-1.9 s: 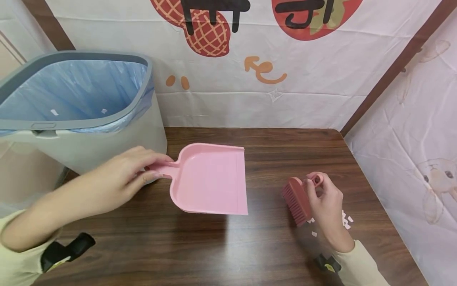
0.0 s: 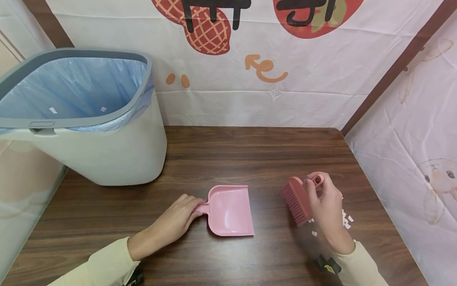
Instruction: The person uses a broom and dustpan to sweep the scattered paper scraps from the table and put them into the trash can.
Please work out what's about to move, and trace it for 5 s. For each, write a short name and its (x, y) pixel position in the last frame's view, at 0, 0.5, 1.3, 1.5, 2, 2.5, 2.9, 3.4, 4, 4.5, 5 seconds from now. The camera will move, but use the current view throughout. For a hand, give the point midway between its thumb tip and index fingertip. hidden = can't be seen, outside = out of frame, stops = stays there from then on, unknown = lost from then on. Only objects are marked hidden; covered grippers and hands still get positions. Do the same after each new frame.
small pink hand brush: (301, 199) (300, 198) (299, 198) (299, 198) (306, 196) (324, 197) (331, 203) (324, 207) (308, 205) (296, 202) (293, 192)
small pile of white paper scraps: hidden hidden hidden hidden hidden (310, 214) (310, 214) (309, 213) (300, 212) (284, 212) (280, 212)
right hand: (300, 179) (300, 179) (299, 179) (300, 179) (313, 175) (331, 178) (334, 187) (324, 191) (306, 188) (295, 184) (292, 176)

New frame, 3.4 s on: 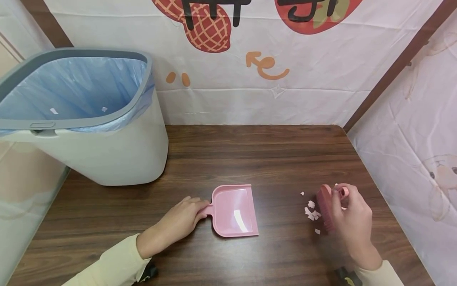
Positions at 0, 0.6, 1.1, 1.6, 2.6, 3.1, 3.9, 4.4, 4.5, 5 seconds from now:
small pink hand brush: (328, 205) (312, 203) (299, 200) (296, 190) (283, 187) (287, 199) (299, 219) (298, 218) (298, 216) (299, 199)
small pile of white paper scraps: (313, 211) (303, 210) (287, 210) (283, 211) stops
right hand: (327, 189) (309, 186) (298, 182) (295, 174) (284, 189) (290, 195) (296, 202) (292, 200) (291, 199) (302, 181)

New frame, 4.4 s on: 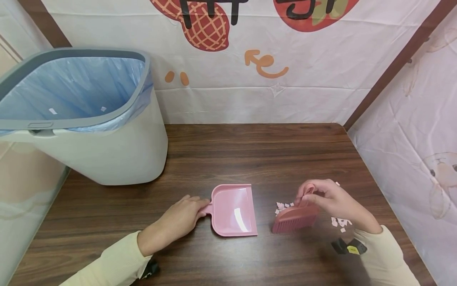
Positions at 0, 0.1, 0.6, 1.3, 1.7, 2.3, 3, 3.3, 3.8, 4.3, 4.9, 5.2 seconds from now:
small pink hand brush: (297, 216) (297, 214) (298, 198) (311, 192) (307, 193) (297, 196) (282, 199) (273, 200) (261, 200) (255, 203) (251, 198) (257, 196)
small pile of white paper scraps: (284, 207) (283, 206) (282, 208) (282, 208) (282, 208) (283, 207) (275, 207) (266, 207) (257, 209) (247, 209) (240, 211) (240, 210)
right hand: (291, 199) (291, 198) (301, 180) (310, 176) (300, 183) (287, 184) (275, 183) (265, 183) (253, 184) (246, 186) (251, 181) (257, 179)

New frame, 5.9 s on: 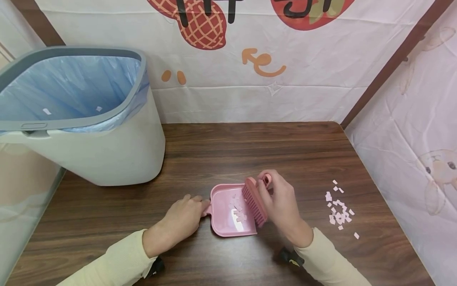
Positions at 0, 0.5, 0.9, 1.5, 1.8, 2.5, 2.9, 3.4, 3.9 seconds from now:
pink dustpan: (232, 210) (232, 210) (232, 210) (232, 210) (232, 210) (231, 206) (229, 199) (225, 190) (219, 180)
small pink hand brush: (255, 200) (267, 199) (284, 198) (310, 198) stops
small pile of white paper scraps: (239, 209) (238, 209) (238, 210) (237, 209) (238, 209) (238, 206) (235, 199) (231, 190) (226, 180)
left hand: (196, 208) (195, 209) (195, 210) (196, 209) (197, 208) (197, 205) (193, 200) (186, 192) (178, 183)
right hand: (250, 180) (264, 178) (285, 177) (314, 178) stops

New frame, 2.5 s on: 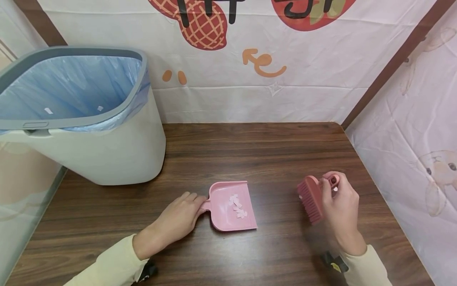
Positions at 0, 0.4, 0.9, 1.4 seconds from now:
pink dustpan: (231, 206) (229, 199) (225, 190) (219, 180)
small pile of white paper scraps: (238, 206) (235, 199) (231, 190) (226, 180)
left hand: (197, 205) (193, 200) (186, 191) (178, 183)

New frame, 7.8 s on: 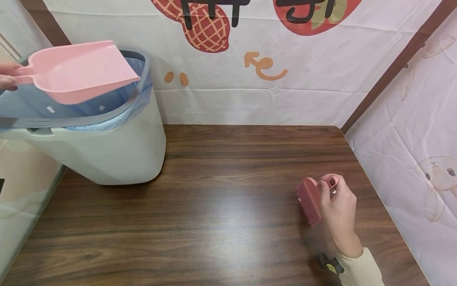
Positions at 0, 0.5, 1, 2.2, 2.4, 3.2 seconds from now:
pink dustpan: hidden (109, 80) (148, 100) (224, 174) (228, 187) (231, 206)

